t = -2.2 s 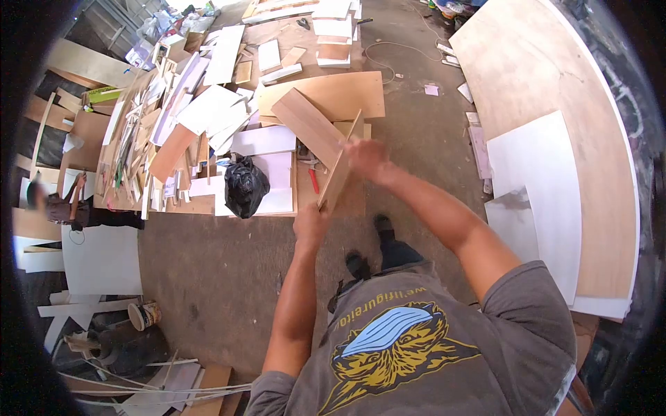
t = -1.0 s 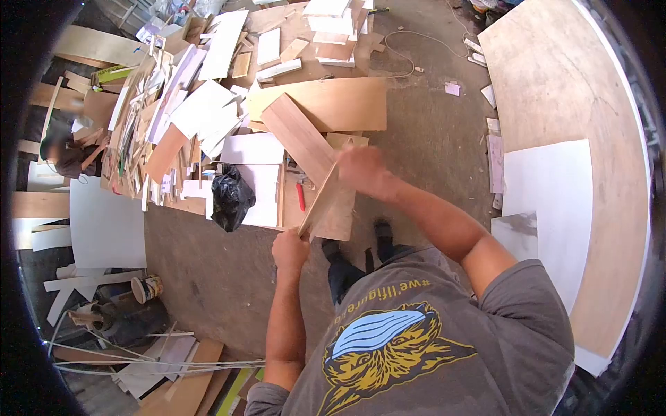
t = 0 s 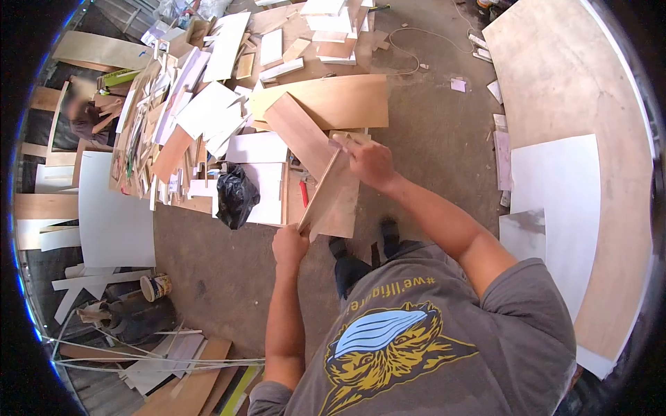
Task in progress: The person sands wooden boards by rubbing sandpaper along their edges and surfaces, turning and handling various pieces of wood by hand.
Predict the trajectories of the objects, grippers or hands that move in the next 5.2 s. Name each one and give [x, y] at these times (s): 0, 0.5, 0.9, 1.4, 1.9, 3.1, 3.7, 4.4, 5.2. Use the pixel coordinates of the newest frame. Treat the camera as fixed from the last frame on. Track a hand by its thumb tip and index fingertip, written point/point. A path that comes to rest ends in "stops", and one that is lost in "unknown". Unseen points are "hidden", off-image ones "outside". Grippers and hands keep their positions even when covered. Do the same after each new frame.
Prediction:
small folded piece of sandpaper: [342, 144] [340, 150] [321, 177] [317, 189] [327, 178] [317, 202] [313, 205] [302, 232] [308, 215]
left hand: [308, 228]/[299, 231] [306, 224]/[297, 227] [304, 223]/[295, 226] [303, 225]/[294, 228] [303, 227]/[297, 228] [308, 224]/[302, 223] [322, 178]/[317, 175] [323, 173]/[318, 173] [320, 172]/[316, 175]
right hand: [350, 154]/[336, 143] [346, 160]/[334, 142] [335, 181]/[318, 165] [331, 195]/[312, 180] [333, 193]/[322, 176] [321, 217]/[314, 197] [320, 218]/[311, 198] [312, 237]/[298, 225] [312, 229]/[295, 213]

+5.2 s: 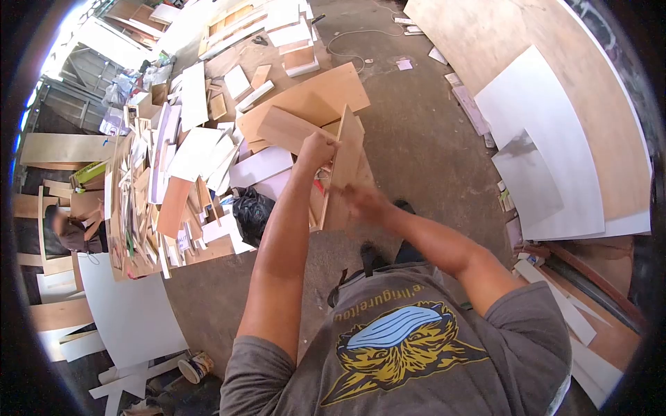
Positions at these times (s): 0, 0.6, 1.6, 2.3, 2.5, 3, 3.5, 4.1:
narrow plywood board: [342, 167] [344, 164] [348, 157] [345, 158] [347, 153] [344, 152] [328, 149] [325, 178]
small folded piece of sandpaper: [339, 190] [331, 222] [345, 142] [344, 122] [349, 99] [337, 93] [313, 155] [310, 206]
left hand: [337, 145]/[333, 151] [340, 143]/[336, 149] [356, 189]/[344, 174] [338, 186]/[336, 180] [338, 185]/[335, 178] [334, 195]/[331, 191] [341, 187]/[335, 178] [320, 219]/[320, 211]
right hand: [348, 205]/[328, 192] [346, 220]/[320, 215] [356, 153]/[339, 142] [353, 124]/[341, 119] [353, 101]/[349, 96] [341, 92]/[345, 99] [320, 156]/[324, 152] [321, 218]/[300, 207]

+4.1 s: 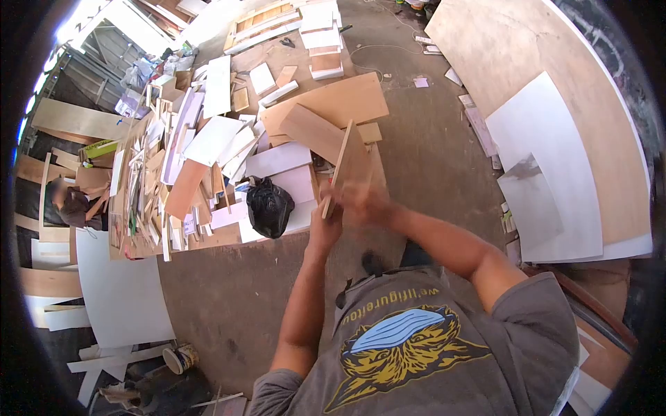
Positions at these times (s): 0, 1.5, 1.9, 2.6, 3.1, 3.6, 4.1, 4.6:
narrow plywood board: [347, 170] [339, 167] [341, 167] [346, 165] [345, 167] [345, 171] [344, 170] [370, 175]
small folded piece of sandpaper: [333, 191] [342, 148] [337, 165] [327, 190] [347, 141] [355, 128] [345, 150] [365, 139]
left hand: [337, 208]/[338, 201] [333, 200]/[332, 198] [335, 201]/[333, 198] [336, 200]/[336, 196] [339, 199]/[337, 195] [339, 199]/[338, 195] [342, 201]/[341, 195] [380, 213]/[365, 184]
right hand: [341, 204]/[323, 190] [349, 157]/[336, 145] [346, 173]/[331, 159] [341, 196]/[322, 180] [353, 151]/[341, 136] [355, 136]/[347, 122] [355, 154]/[344, 142] [364, 149]/[373, 135]

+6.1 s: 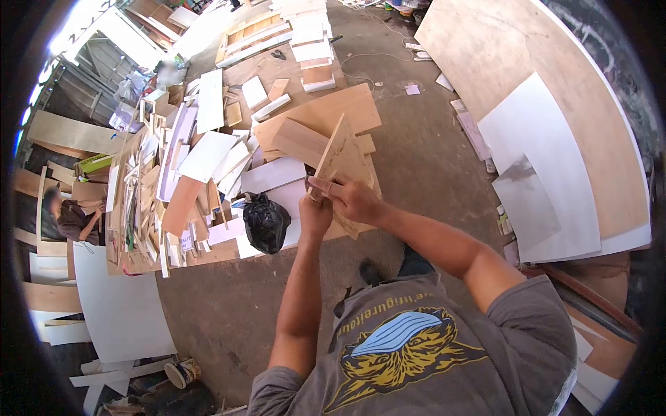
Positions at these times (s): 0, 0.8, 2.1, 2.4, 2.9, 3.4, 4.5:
narrow plywood board: [341, 170] [329, 184] [331, 187] [334, 182] [337, 186] [336, 183] [358, 145]
small folded piece of sandpaper: [318, 184] [312, 186] [332, 158] [312, 184] [343, 138] [343, 133] [336, 151]
left hand: [331, 189]/[328, 184] [320, 211]/[317, 204] [322, 208]/[321, 203] [321, 206]/[319, 200] [323, 209]/[321, 202] [323, 203]/[321, 199] [347, 170]/[339, 163]
right hand: [331, 188]/[315, 173] [327, 194]/[308, 184] [334, 168]/[327, 160] [321, 182]/[315, 177] [341, 142]/[337, 137] [345, 136]/[341, 135] [343, 152]/[339, 148]

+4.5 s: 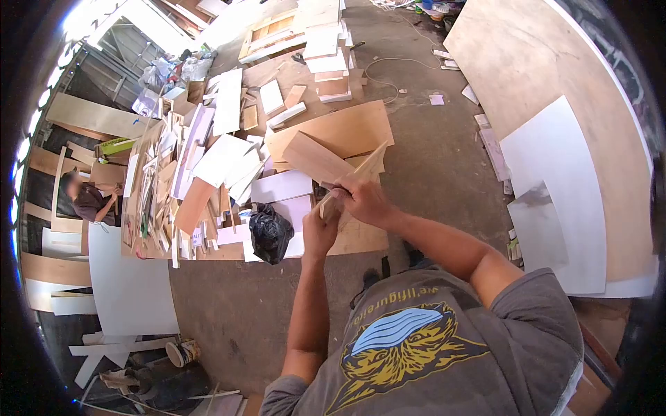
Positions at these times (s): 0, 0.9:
left hand: [340, 207]/[334, 198] [336, 193]/[332, 191]

